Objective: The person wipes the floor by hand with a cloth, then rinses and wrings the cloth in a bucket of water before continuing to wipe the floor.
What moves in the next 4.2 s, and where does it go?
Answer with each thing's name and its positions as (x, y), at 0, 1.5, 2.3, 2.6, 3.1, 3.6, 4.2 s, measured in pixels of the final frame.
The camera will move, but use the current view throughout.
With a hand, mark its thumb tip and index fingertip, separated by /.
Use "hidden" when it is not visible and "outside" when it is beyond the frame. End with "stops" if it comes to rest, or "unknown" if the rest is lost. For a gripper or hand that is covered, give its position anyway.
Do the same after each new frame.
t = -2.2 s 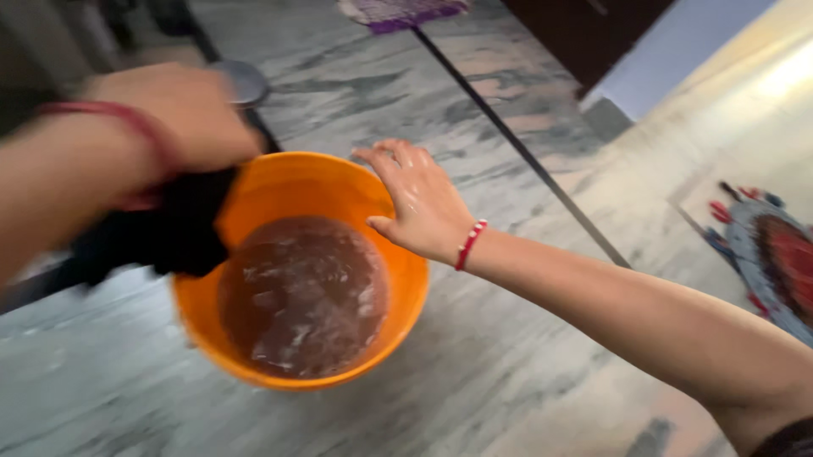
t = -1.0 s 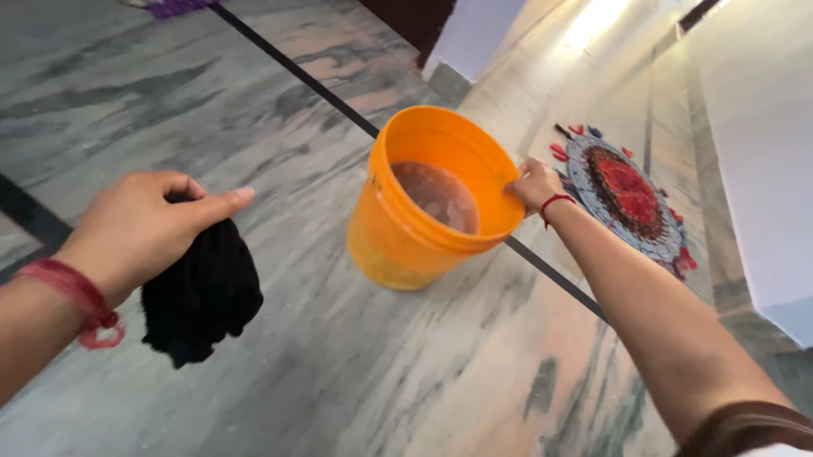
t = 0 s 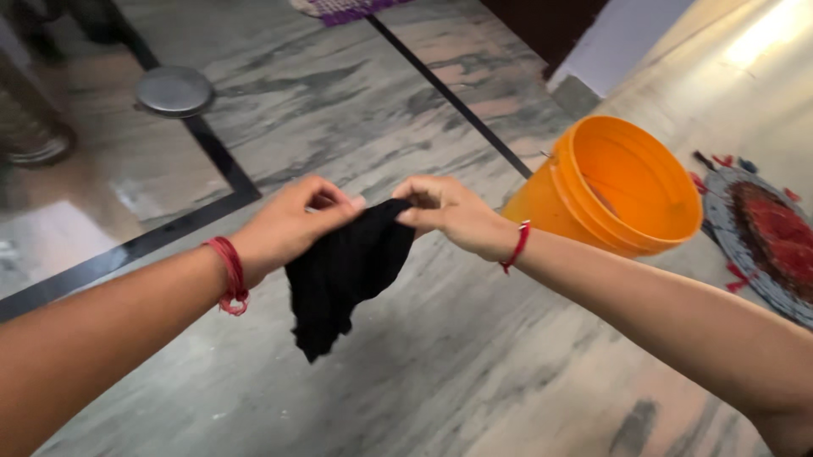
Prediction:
black cloth: (343, 267) (284, 222) (267, 338) (265, 327) (267, 316) (229, 376) (199, 205)
left hand: (359, 205)/(346, 207) (130, 246)/(124, 269) (173, 372)/(135, 370) (166, 377)/(149, 381) (233, 345)/(235, 333) (45, 439)/(36, 404) (27, 431)/outside
right hand: (398, 215)/(390, 211) (450, 91)/(423, 93) (367, 358)/(389, 340) (383, 377)/(391, 361) (313, 317)/(275, 290) (259, 435)/(189, 439) (183, 223)/(166, 187)

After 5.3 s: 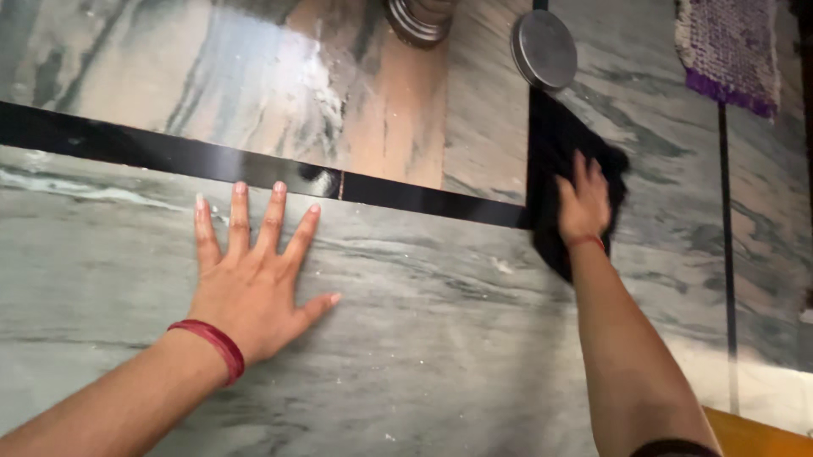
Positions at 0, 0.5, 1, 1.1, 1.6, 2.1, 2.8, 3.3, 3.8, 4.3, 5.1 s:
black cloth: (574, 178) (406, 371) (441, 157) (536, 175) (578, 261) (392, 133) (535, 231) (218, 287) (343, 340) (505, 297) (95, 363)
left hand: (335, 293)/(315, 200) (365, 293)/(340, 208) (369, 316)/(341, 221) (367, 361)/(346, 245) (363, 387)/(329, 265) (354, 385)/(329, 256) (335, 398)/(320, 255) (203, 433)/(55, 397) (208, 453)/(135, 394) outside/(164, 413) outside
right hand: (558, 177)/(580, 150) (350, 373)/(393, 326) (420, 190)/(424, 132) (502, 186)/(523, 138) (544, 265)/(564, 223) (333, 140)/(357, 85) (519, 240)/(534, 201) (148, 346)/(154, 255) (372, 368)/(328, 328) (492, 316)/(494, 276) (102, 384)/(16, 343)

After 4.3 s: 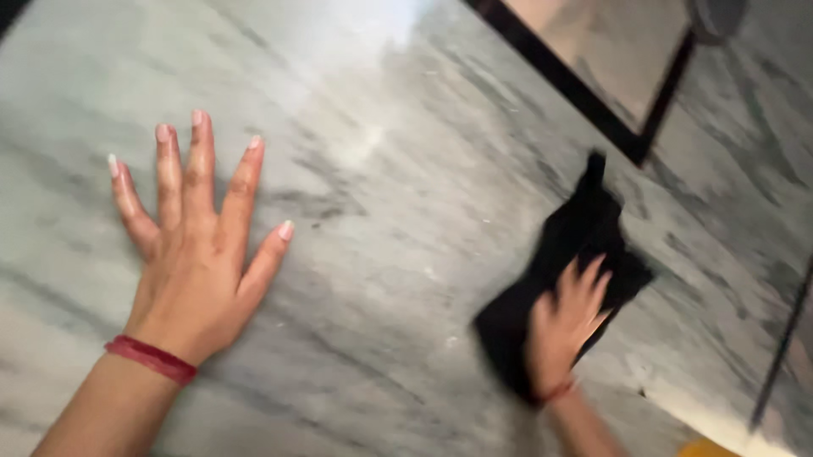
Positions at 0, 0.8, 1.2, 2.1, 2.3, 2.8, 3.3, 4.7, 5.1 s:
black cloth: (565, 286) (220, 59) (572, 15) outside (117, 62) outside outside outside outside
left hand: (288, 228)/(257, 141) outside outside outside outside outside outside outside outside
right hand: (540, 298)/(565, 260) (210, 88)/outside outside outside (136, 92)/outside outside outside outside outside

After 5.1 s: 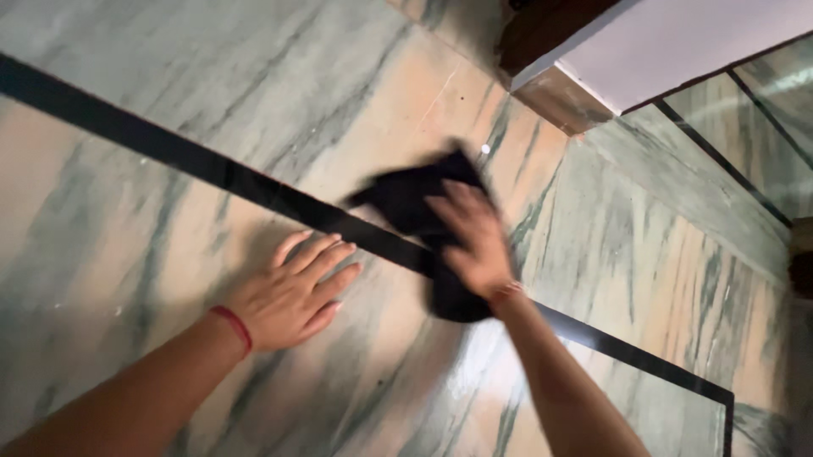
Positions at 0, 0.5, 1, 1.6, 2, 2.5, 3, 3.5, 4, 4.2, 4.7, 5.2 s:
black cloth: (442, 226) (526, 380) (323, 264) (251, 349) (523, 317) (328, 204) (449, 394) (486, 306) (347, 352) (454, 392) (172, 413) (442, 351)
left hand: (338, 307)/(354, 267) (386, 332)/(407, 295) (175, 310)/(171, 276) (104, 295)/(91, 244) (161, 293)/(158, 232) (208, 330)/(203, 270) (215, 300)/(201, 239) (344, 327)/(344, 275) (259, 256)/(251, 211) (211, 233)/(198, 193) (59, 216)/(33, 178) (272, 260)/(274, 212)
right hand: (450, 258)/(439, 202) (520, 353)/(553, 352) (284, 254)/(319, 214) (257, 378)/(249, 319) (520, 288)/(548, 290) (287, 207)/(312, 156) (442, 410)/(454, 360) (457, 282)/(493, 259) (352, 379)/(347, 326) (450, 386)/(465, 356) outside/(124, 375) (436, 374)/(459, 326)

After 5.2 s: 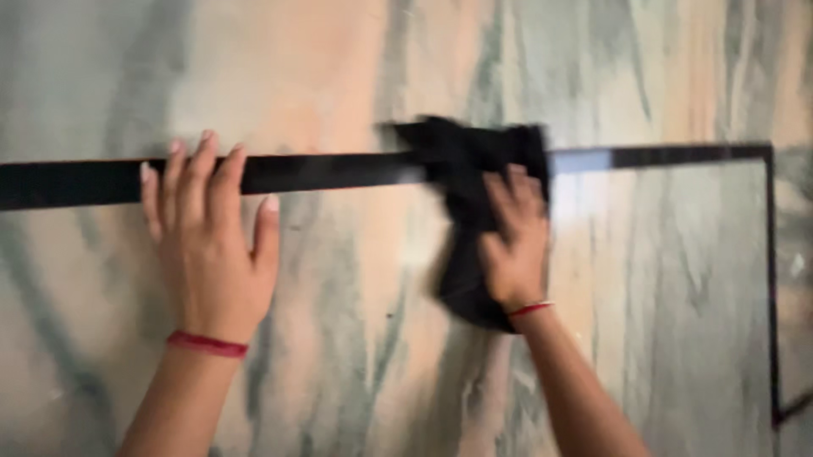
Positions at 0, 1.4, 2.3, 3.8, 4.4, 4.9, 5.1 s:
black cloth: (485, 213) (606, 283) (343, 291) (483, 304) (666, 404) (558, 126) (370, 101)
left hand: (269, 201)/(239, 148) (452, 261)/(466, 218) (513, 293)/(538, 250) (523, 299)/(549, 272) (538, 300)/(569, 257) (592, 194)/(619, 148) (592, 149)/(620, 114)
right hand: (488, 237)/(492, 181) (598, 297)/(618, 263) (325, 352)/(319, 296) (476, 303)/(480, 259) (674, 376)/(695, 391) (513, 126)/(547, 84) (325, 179)/(332, 102)

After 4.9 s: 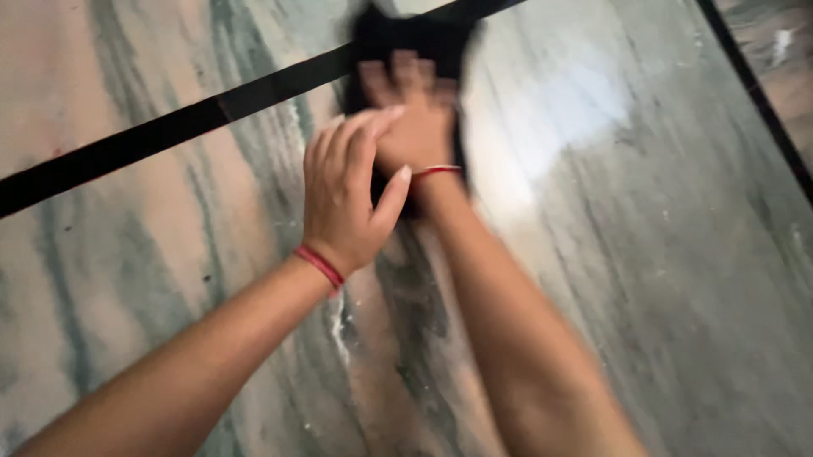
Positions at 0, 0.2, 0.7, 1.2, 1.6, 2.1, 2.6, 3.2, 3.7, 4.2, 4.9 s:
black cloth: (409, 95) (189, 171) (459, 209) (678, 418) (622, 351) (698, 254) (727, 445) (635, 450) (716, 440) (527, 450) (716, 429)
left hand: (401, 175)/(392, 120) (392, 124)/(393, 78) (443, 199)/(453, 140) (522, 299)/(553, 246) (601, 334)/(626, 276) (641, 332)/(663, 286) (624, 334)/(644, 292) (639, 343)/(656, 300) (621, 326)/(643, 288) (605, 368)/(617, 319) outside/(692, 407)
right hand: (361, 118)/(371, 60) (175, 262)/(143, 193) (448, 240)/(445, 181) (674, 410)/(707, 402) (576, 349)/(620, 303) (695, 251)/(722, 221) (725, 428)/(758, 428) outside/(636, 432) (701, 411)/(742, 416) outside/(502, 411) (698, 432)/(736, 413)

